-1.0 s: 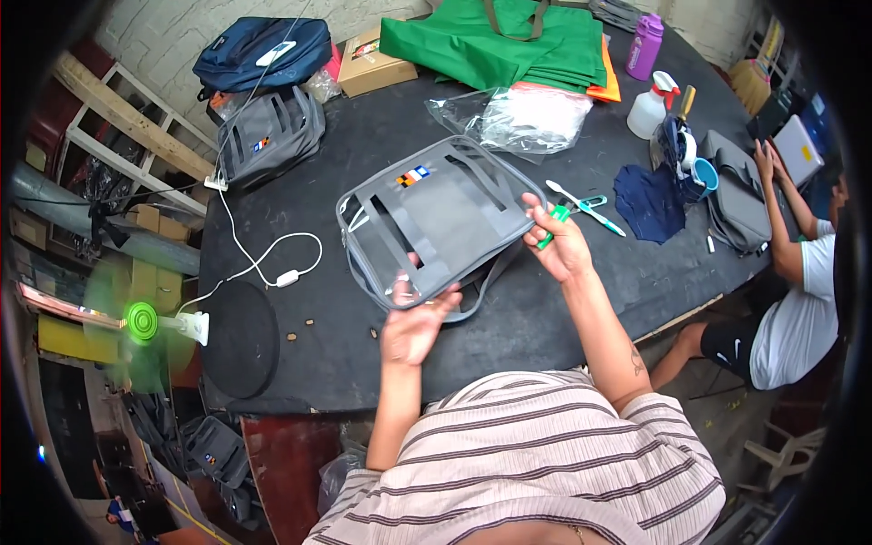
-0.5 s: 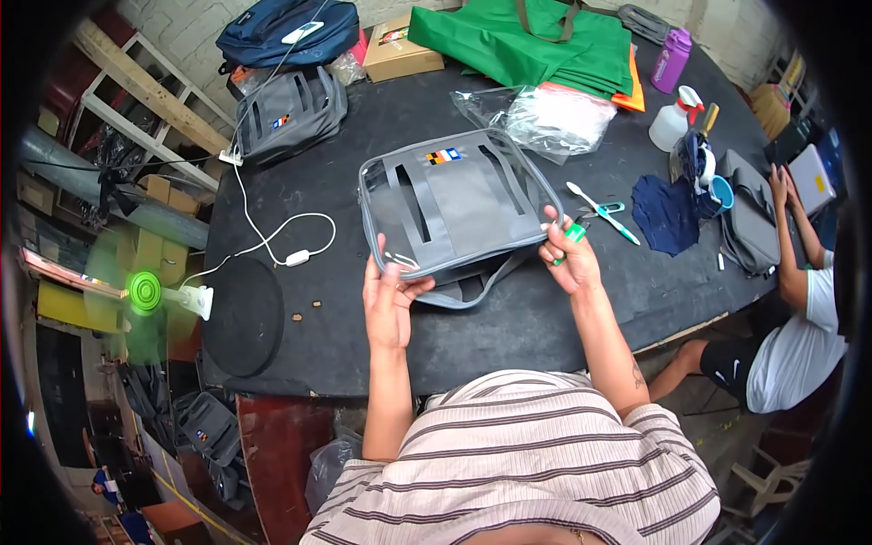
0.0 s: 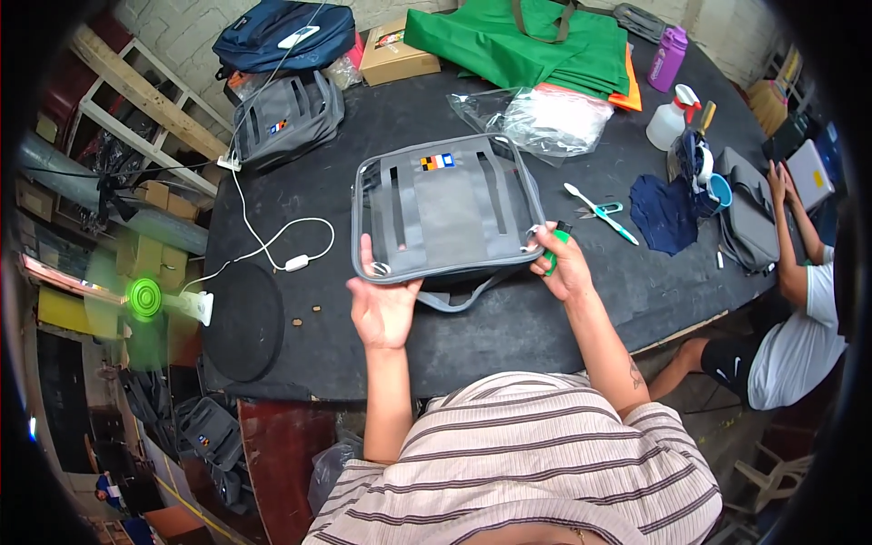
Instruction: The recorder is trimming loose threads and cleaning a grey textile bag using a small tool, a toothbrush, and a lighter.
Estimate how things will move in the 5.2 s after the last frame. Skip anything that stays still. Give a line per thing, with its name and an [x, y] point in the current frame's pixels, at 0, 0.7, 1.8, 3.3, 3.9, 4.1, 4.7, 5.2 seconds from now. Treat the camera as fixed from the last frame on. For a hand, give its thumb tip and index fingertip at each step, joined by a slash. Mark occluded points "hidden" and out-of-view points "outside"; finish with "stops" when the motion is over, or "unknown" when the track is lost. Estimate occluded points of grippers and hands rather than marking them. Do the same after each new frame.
grey bag with clear lid and flag patch: [447, 215] [427, 223] [436, 225] [428, 227] [426, 228] [428, 227] [430, 227] [424, 218]
green lighter: [555, 245] [514, 260] [575, 220] hidden [566, 279] stops
teal thread snips: [601, 210] [601, 210] [601, 210] [496, 249] [490, 251] [492, 249] [488, 254] [592, 222]
left hand: [357, 279]/[374, 235] [476, 273]/[465, 239] [479, 277]/[466, 243] [459, 269]/[458, 254] [456, 268]/[450, 253] [460, 269]/[452, 248] [457, 269]/[460, 253] [411, 264]/[442, 229]
right hand: [543, 230]/[542, 232] [504, 262]/[484, 241] [559, 206]/[562, 214] [511, 259]/[509, 241] [508, 258]/[508, 241] [509, 256]/[508, 239] [508, 259]/[509, 243] [584, 220]/[588, 215]

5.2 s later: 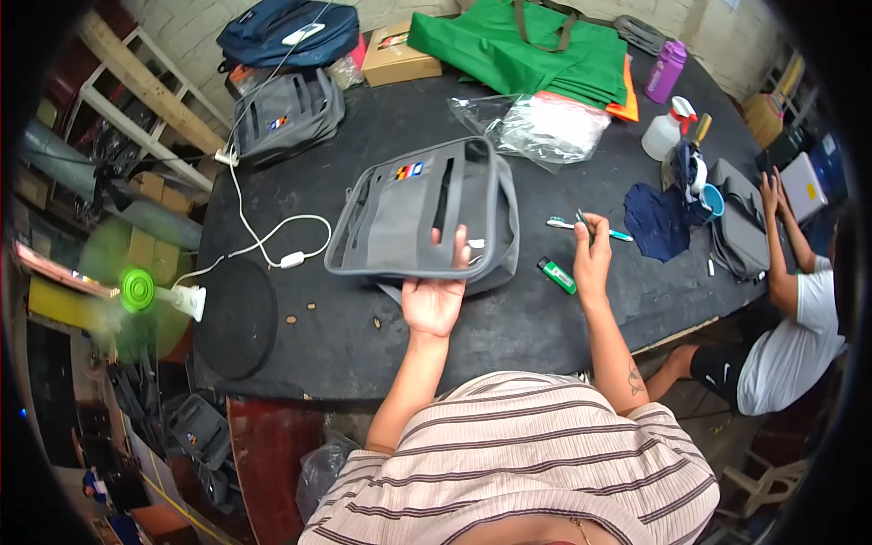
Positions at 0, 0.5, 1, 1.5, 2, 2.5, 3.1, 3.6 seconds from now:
grey bag with clear lid and flag patch: [422, 218] [444, 250] [407, 260] [409, 258] [365, 218] [388, 222] [354, 249] [400, 287]
teal thread snips: [586, 226] [583, 258] [583, 258] [583, 258] [583, 258] [583, 258] [583, 258] [568, 249]
left hand: [409, 263]/[439, 230] [444, 199]/[478, 213] [376, 217]/[396, 202] [381, 271]/[392, 249] [429, 244]/[434, 227] [430, 301]/[427, 278] [417, 319]/[414, 297] [422, 375]/[419, 357]
right hand: [577, 225]/[582, 220] [523, 157]/[512, 124] [402, 128]/[419, 149] [476, 175]/[482, 196] [461, 180]/[454, 185] [462, 320]/[460, 188] [468, 299]/[458, 246] [568, 259]/[581, 253]

